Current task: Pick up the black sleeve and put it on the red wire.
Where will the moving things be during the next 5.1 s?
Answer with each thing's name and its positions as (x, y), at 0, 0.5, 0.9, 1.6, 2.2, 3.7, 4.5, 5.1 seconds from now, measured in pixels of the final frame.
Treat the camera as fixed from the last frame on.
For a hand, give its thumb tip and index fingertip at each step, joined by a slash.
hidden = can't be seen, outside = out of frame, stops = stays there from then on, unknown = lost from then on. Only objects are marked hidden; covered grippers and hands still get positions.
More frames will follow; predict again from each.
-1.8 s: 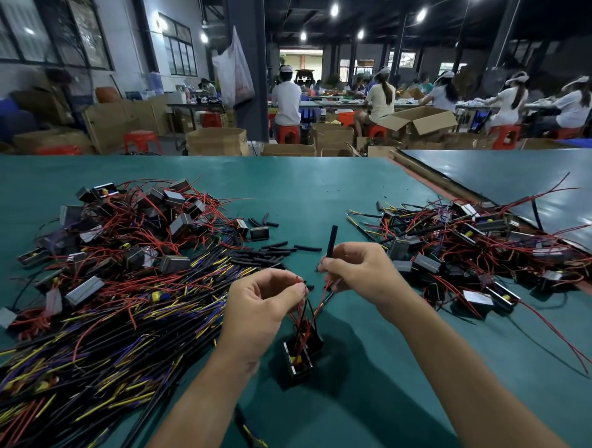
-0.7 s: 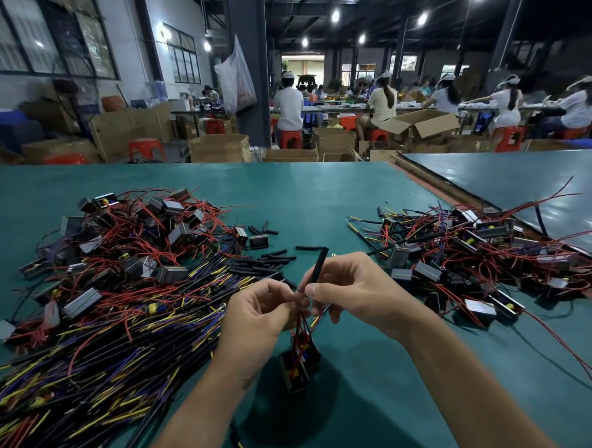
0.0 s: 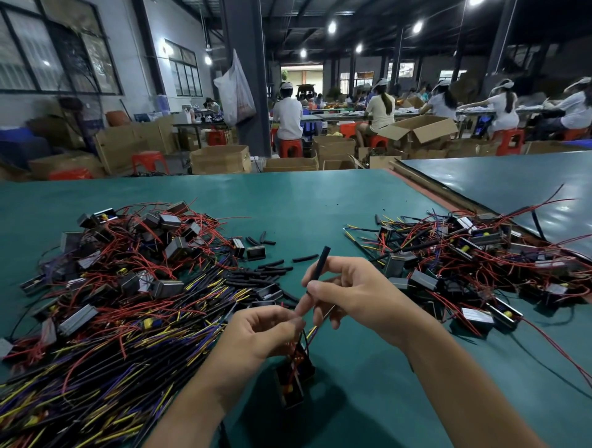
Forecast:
short black sleeve: (320, 264) (334, 258) (335, 257) (315, 281) (321, 278) (308, 295) (304, 308) (302, 308)
left hand: (307, 325)/(308, 327) (303, 323)/(308, 317) (305, 330)/(310, 321) (311, 330)/(303, 326) (309, 323)/(311, 324) (302, 309)/(304, 307) (309, 338)/(301, 317) (304, 330)/(298, 314)
right hand: (307, 285)/(307, 285) (323, 271)/(324, 269) (323, 273)/(321, 271) (319, 287)/(318, 293) (314, 283)/(315, 281) (300, 285)/(307, 287) (296, 297)/(306, 299) (296, 296)/(305, 299)

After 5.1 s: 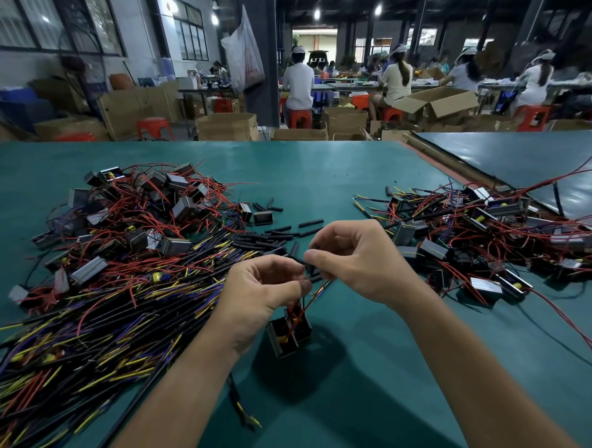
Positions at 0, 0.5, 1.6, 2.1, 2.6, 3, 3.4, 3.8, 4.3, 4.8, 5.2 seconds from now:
small transformer modules with red wires: (290, 333) (289, 336) (292, 339) (301, 342) (299, 347) (298, 344) (296, 337) (298, 339) (304, 333) (297, 332) (294, 335)
short black sleeve: (310, 267) (310, 276) (315, 290) (317, 289) (317, 298) (317, 292) (312, 297) (315, 302) (310, 295) (304, 303) (295, 308)
short black sleeve: hidden hidden hidden hidden hidden (279, 240) (317, 247) (303, 256) (311, 256) (301, 264) (305, 270)
left hand: (311, 288)/(306, 272) (315, 309)/(310, 280) (321, 311)/(314, 288) (323, 312)/(316, 297) (324, 316)/(309, 306) (324, 306)/(313, 290) (307, 290)/(304, 281) (312, 278)/(311, 279) (301, 269)/(307, 267) (302, 269)/(302, 266) (308, 276)/(309, 272)
right hand: (305, 255)/(313, 258) (304, 265)/(313, 266) (313, 279)/(315, 282) (316, 268)/(322, 276) (301, 226)/(288, 230) (289, 238)/(277, 239) (314, 241)/(309, 237) (306, 252)/(302, 246) (308, 247)/(309, 246) (302, 264)/(300, 260) (302, 264)/(305, 271)

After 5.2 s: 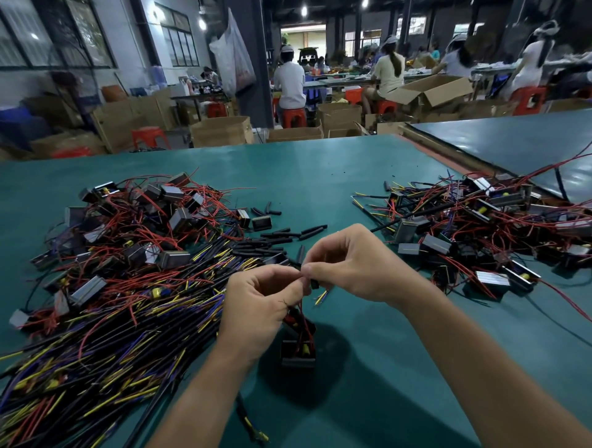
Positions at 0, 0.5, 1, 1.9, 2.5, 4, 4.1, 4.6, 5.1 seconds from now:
small transformer modules with red wires: (299, 345) (300, 333) stops
short black sleeve: (298, 316) (302, 312) (307, 306) stops
short black sleeve: (306, 276) (323, 281) (320, 245) (310, 262) (314, 246) (310, 262) (311, 264) (310, 277) (320, 280)
left hand: (310, 282)/(310, 279) (310, 286)/(307, 280) (311, 282)/(312, 278) (314, 282)/(311, 277) (315, 282)/(315, 271) (314, 281)/(312, 268) (315, 281)/(314, 263) (313, 277)/(313, 271) (312, 278)/(315, 275)
right hand: (303, 270)/(306, 278) (310, 267)/(316, 277) (312, 227)/(322, 237) (299, 248)/(313, 256) (306, 230)/(318, 240) (302, 248)/(309, 253) (303, 250)/(310, 255) (300, 264)/(303, 273) (306, 269)/(309, 276)

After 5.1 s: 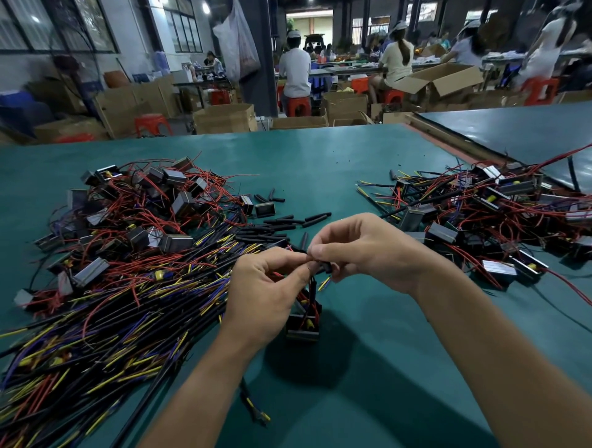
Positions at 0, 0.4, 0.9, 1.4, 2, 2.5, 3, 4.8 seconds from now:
short black sleeve: (324, 265) (326, 240) (313, 245) (312, 238) (313, 251) (315, 252) (311, 263) hidden
left hand: (316, 264)/(319, 260) (310, 260)/(313, 262) (315, 260)/(317, 256) (317, 260)/(320, 257) (319, 275)/(310, 258) (318, 273)/(309, 259) (314, 276)/(306, 256) unknown
right hand: (310, 254)/(313, 261) (316, 223)/(319, 232) (306, 226)/(310, 234) (308, 221)/(314, 228) (304, 240)/(311, 244) (310, 237)/(309, 241) (305, 254)/(308, 246) (175, 281)/(182, 285)

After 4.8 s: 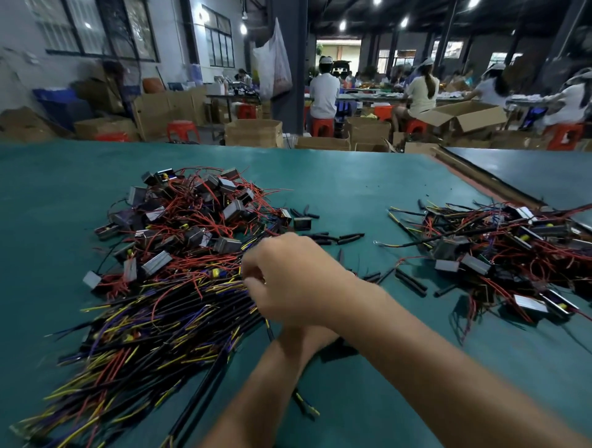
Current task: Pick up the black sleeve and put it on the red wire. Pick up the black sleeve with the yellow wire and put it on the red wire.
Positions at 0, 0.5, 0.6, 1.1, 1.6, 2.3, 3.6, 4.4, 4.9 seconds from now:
black-sleeved cable with yellow and purple wires: hidden hidden hidden (370, 194) (398, 229) (382, 229) (399, 238) (381, 231) (384, 228)
right hand: (250, 278)/(256, 282) (264, 271)/(255, 266) (264, 268)/(257, 265) (364, 151)/(371, 132) (381, 243)/(375, 248) (370, 240)/(366, 249) (381, 232)/(385, 224) (363, 265)/(364, 274) (367, 273)/(365, 269)

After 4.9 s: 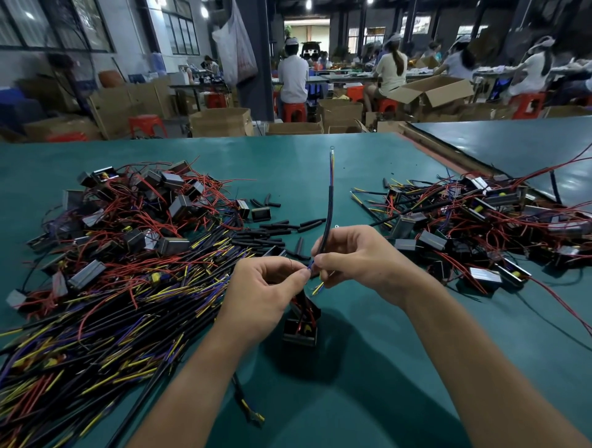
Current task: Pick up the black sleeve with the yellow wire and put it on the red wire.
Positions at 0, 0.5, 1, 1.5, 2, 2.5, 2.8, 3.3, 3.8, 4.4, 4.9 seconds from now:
small transformer modules with red wires: (302, 324) (302, 324) (303, 325) (303, 326) (306, 334) (306, 335) (306, 335) (299, 342) (297, 338) (310, 345) (301, 340)
short black sleeve: (302, 298) (303, 301) (311, 292) (306, 296) (308, 299) (306, 301) (305, 307) (300, 308) (301, 306) (298, 310) (299, 311)
black-sleeved cable with yellow and purple wires: (328, 212) (348, 207) (346, 199) (355, 198) (354, 200) (349, 201) (352, 200) (356, 199) (360, 203) (366, 206) (350, 202)
left hand: (307, 272)/(313, 278) (305, 291)/(301, 264) (306, 280)/(314, 269) (309, 273)/(298, 272) (310, 270)/(315, 267) (304, 262)/(318, 270) (306, 266)/(317, 280) (302, 263)/(306, 268) (309, 270)/(314, 271) (305, 269)/(312, 274) (304, 263)/(302, 278)
right hand: (314, 261)/(311, 258) (325, 247)/(323, 241) (318, 246)/(316, 240) (318, 254)/(322, 243) (309, 252)/(310, 244) (309, 251)/(312, 244) (307, 254)/(311, 245) (308, 253)/(308, 248) (308, 253)/(309, 246) (306, 257)/(308, 247) (303, 255)/(307, 247)

